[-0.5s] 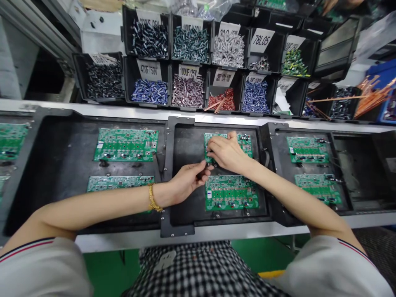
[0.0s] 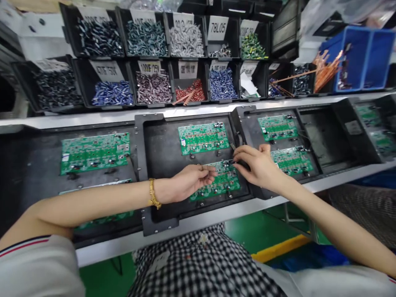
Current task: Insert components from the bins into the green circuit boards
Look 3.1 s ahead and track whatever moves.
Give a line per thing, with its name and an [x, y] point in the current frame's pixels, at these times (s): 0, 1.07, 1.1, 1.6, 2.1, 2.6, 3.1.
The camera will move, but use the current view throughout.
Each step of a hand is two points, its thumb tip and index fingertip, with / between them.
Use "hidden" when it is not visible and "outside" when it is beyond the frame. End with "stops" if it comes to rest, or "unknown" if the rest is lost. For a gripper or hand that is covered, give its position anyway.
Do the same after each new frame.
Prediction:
left hand: [211, 171]/[218, 170] [167, 78]/[168, 73] [162, 66]/[161, 61] unknown
right hand: [234, 162]/[233, 162] [213, 176]/[212, 176] [211, 179]/[210, 179] [194, 188]/[195, 190] [191, 191]/[195, 192] [219, 139]/[216, 139] [229, 123]/[227, 126]

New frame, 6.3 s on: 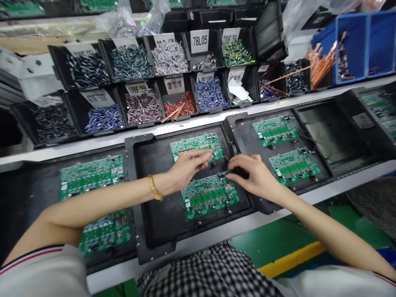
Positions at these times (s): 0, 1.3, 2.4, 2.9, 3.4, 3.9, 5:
black tray with two green circuit boards: [65, 214] [65, 214] [65, 214] [65, 214] [98, 205] [126, 198] [156, 192]
black tray with two green circuit boards: [191, 177] [191, 177] [191, 177] [191, 177] [191, 177] [232, 169] [259, 157]
left hand: [213, 155]/[216, 151] [182, 113]/[184, 115] [207, 154]/[207, 153] unknown
right hand: [227, 173]/[228, 172] [218, 134]/[220, 136] [208, 151]/[210, 151] [234, 177]/[234, 181] [231, 177]/[232, 180] [236, 179]/[239, 173] [200, 210]/[198, 211]

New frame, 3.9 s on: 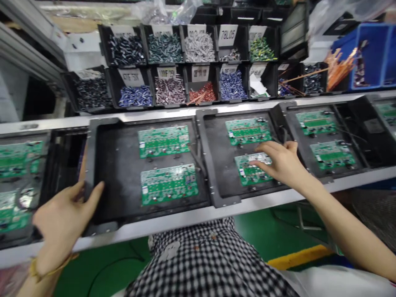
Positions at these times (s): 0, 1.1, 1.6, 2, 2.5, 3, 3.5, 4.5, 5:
black tray with two green circuit boards: [148, 167] [180, 162] stops
black tray with two green circuit boards: [247, 152] [272, 146] stops
left hand: [105, 187]/[103, 191] [137, 157]/[142, 148] [191, 139]/[197, 142] [201, 155]/[200, 157] [209, 159]/[210, 159] [194, 147]/[199, 144] [205, 142]/[208, 138] [215, 150]/[214, 142] unknown
right hand: [252, 159]/[255, 154] [217, 183]/[214, 184] [213, 182]/[217, 184] [213, 184]/[218, 185] [210, 160]/[210, 160] [225, 167]/[224, 168] [225, 166]/[224, 168] [211, 151]/[209, 152] [217, 125]/[217, 130]

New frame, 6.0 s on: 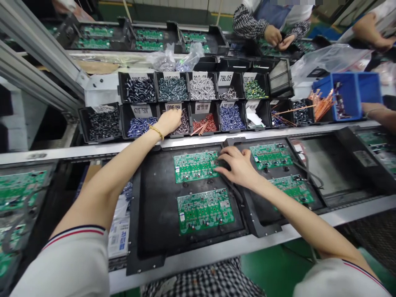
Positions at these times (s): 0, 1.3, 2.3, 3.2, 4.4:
left hand: [181, 119]/[180, 116] [227, 153]/[232, 156] [231, 161]/[237, 162] [228, 155]/[235, 161] [227, 159]/[233, 166]
right hand: [220, 165]/[218, 160] [236, 155]/[231, 156] [236, 150]/[237, 153] [234, 151]/[233, 154] [233, 152]/[232, 152]

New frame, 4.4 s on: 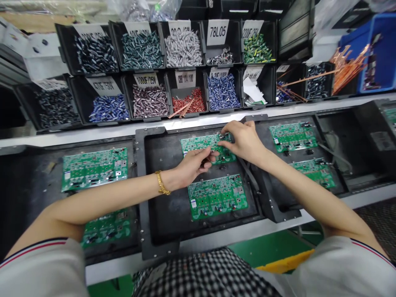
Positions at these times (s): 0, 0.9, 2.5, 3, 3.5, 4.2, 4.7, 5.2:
handful of pinkish-brown capacitors: [207, 160] [211, 185] hidden hidden hidden hidden hidden hidden
left hand: [212, 148]/[218, 156] [218, 174]/[225, 172] unknown
right hand: [221, 138]/[221, 138] [240, 178]/[234, 181] [238, 179]/[231, 182] [240, 180]/[230, 184] [237, 181]/[232, 184] [244, 178]/[238, 180] [241, 173]/[237, 177] [244, 174]/[237, 179]

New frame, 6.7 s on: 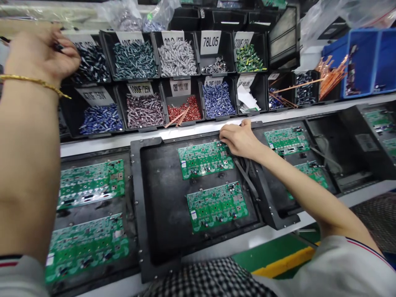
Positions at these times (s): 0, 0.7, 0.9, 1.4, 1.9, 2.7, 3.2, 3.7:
handful of black capacitors: [59, 47] [196, 171] [198, 180] [197, 187] [197, 180] [190, 186] [175, 200] [177, 201]
left hand: [60, 40]/[75, 34] [200, 162]/[207, 171] [207, 164]/[211, 176] [202, 179]/[210, 181] [201, 171]/[209, 170] [195, 176]/[200, 181] [184, 189]/[187, 195] [180, 186]/[189, 197]
right hand: [225, 138]/[222, 141] [222, 139]/[223, 143] [219, 148]/[216, 151] [224, 157]/[221, 157] [229, 146]/[227, 145] [214, 155]/[216, 153] [186, 168]/[186, 168] [183, 173]/[187, 171]

